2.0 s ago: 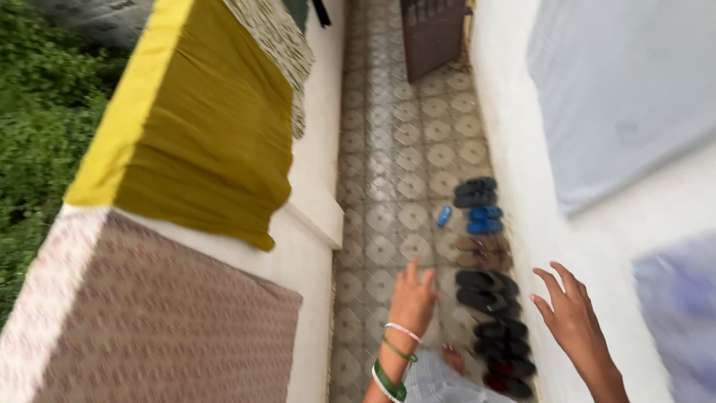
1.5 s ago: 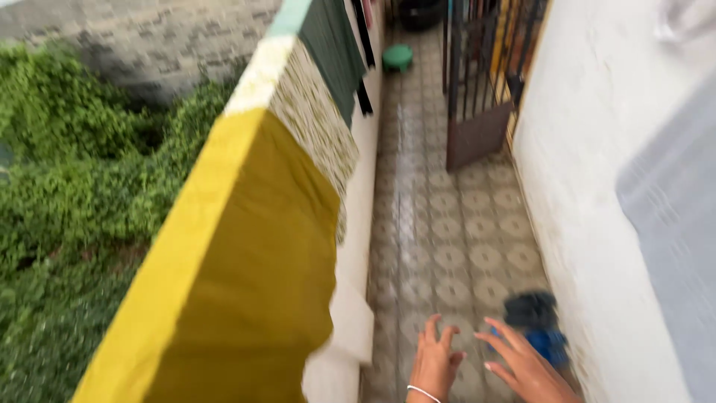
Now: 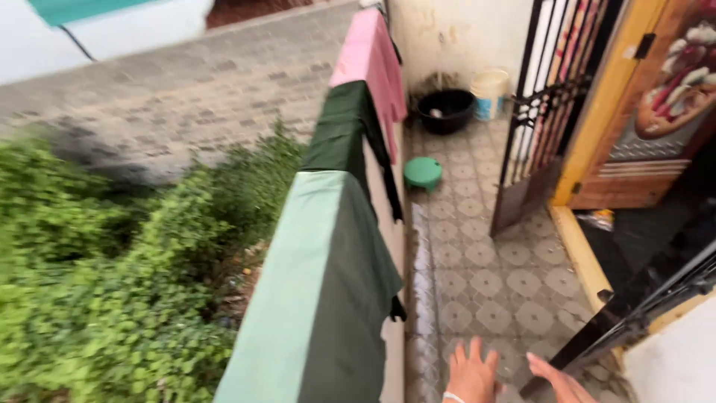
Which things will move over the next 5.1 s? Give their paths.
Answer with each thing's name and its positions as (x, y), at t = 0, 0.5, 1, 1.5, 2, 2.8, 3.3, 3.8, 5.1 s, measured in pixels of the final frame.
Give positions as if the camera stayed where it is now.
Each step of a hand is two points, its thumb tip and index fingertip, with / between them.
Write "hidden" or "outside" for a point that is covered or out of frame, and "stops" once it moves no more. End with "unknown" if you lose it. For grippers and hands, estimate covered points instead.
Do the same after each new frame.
left hand: (500, 388)/(496, 353) (521, 254)/(522, 231) (526, 193)/(536, 177) (605, 163)/(624, 150) (683, 132)/(697, 123) outside outside outside outside
right hand: (534, 395)/(526, 361) (527, 238)/(526, 217) (575, 187)/(588, 179) (639, 151)/(653, 134) outside outside outside outside outside

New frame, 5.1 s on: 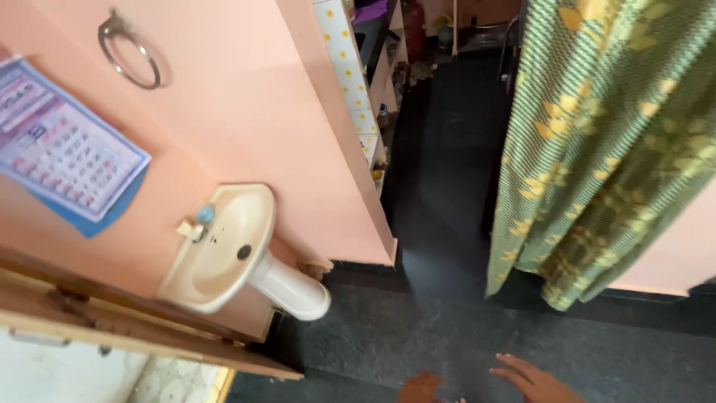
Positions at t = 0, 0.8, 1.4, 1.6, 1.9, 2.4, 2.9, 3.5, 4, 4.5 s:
purple cloth: (370, 10) (370, 10) (370, 10) (370, 10) (370, 10) (370, 10) (375, 10) outside outside outside
left hand: (441, 390)/(441, 372) (433, 184)/(432, 170) (412, 97)/(409, 91) (421, 65)/(422, 58) (418, 58)/(420, 51) (401, 17)/(396, 13) (388, 15)/(386, 13) outside outside (426, 26)/(419, 27)
right hand: (524, 383)/(493, 364) (458, 153)/(448, 145) (446, 85)/(445, 84) (448, 66)/(448, 64) (442, 23)/(442, 23) (436, 0)/outside outside outside outside outside

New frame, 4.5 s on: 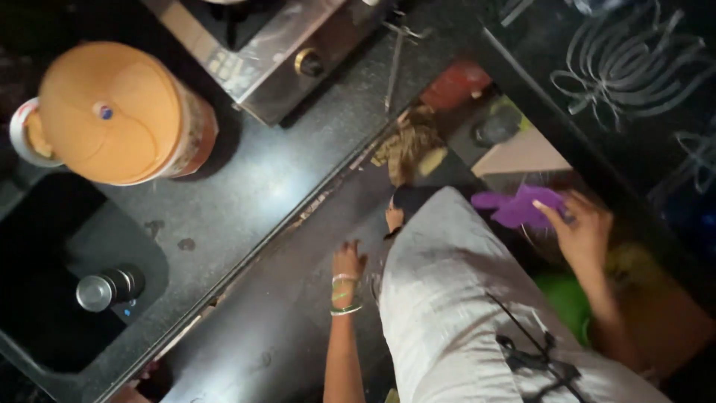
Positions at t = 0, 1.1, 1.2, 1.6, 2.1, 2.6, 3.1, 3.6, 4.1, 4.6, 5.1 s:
purple cloth: (519, 208) (378, 180) (370, 179) (259, 312) outside outside outside outside outside outside outside
yellow cloth with black pattern: (409, 147) (276, 322) (301, 301) (366, 285) (308, 367) outside outside outside outside outside outside
left hand: (365, 255)/(356, 239) (282, 386)/outside outside (314, 386)/(319, 372) outside outside outside outside outside outside outside

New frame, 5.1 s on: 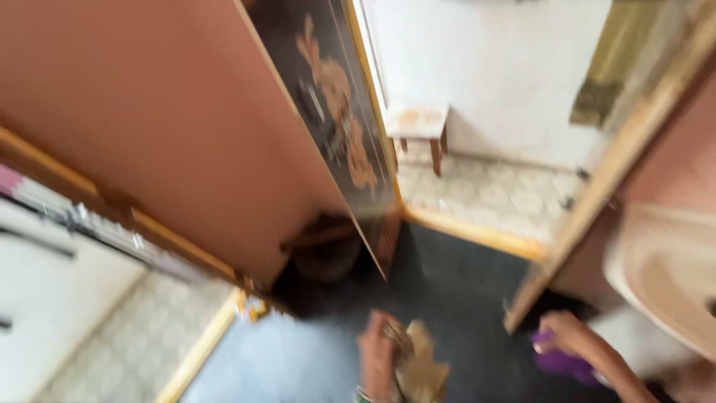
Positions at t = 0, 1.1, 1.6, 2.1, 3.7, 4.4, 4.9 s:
purple cloth: (562, 359) (499, 91) (533, 15) (490, 6) hidden hidden (429, 43)
yellow cloth with black pattern: (418, 365) (464, 120) (454, 6) (464, 14) (362, 35) (347, 24) (341, 34)
left hand: (386, 335)/(396, 323) (466, 96)/(468, 92) outside outside (366, 4)/(362, 5) outside (329, 2)/outside
right hand: (538, 349)/(544, 337) (537, 99)/(545, 97) (571, 66)/(583, 64) (524, 25)/(528, 23) unknown

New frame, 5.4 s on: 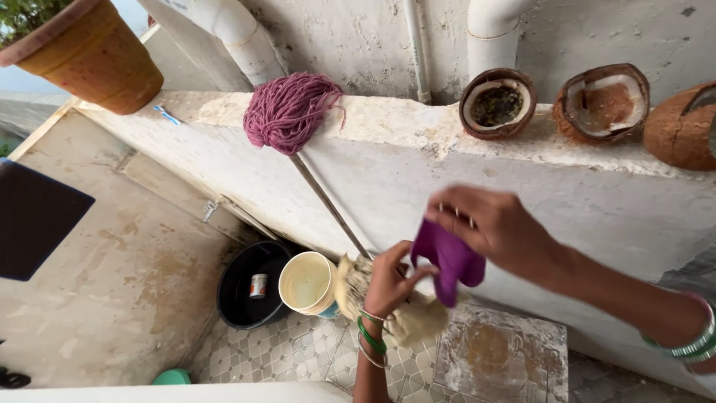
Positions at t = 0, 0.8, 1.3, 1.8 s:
purple cloth: (447, 256) (401, 134) stops
yellow cloth with black pattern: (394, 305) (356, 232) (391, 283) (499, 318)
left hand: (432, 268)/(427, 246) (342, 91)/(329, 71) (375, 162)/(378, 158) (472, 265)/(462, 223)
right hand: (435, 224)/(435, 218) (467, 90)/(476, 76) (415, 258)/(413, 252) (515, 227)/(519, 205)

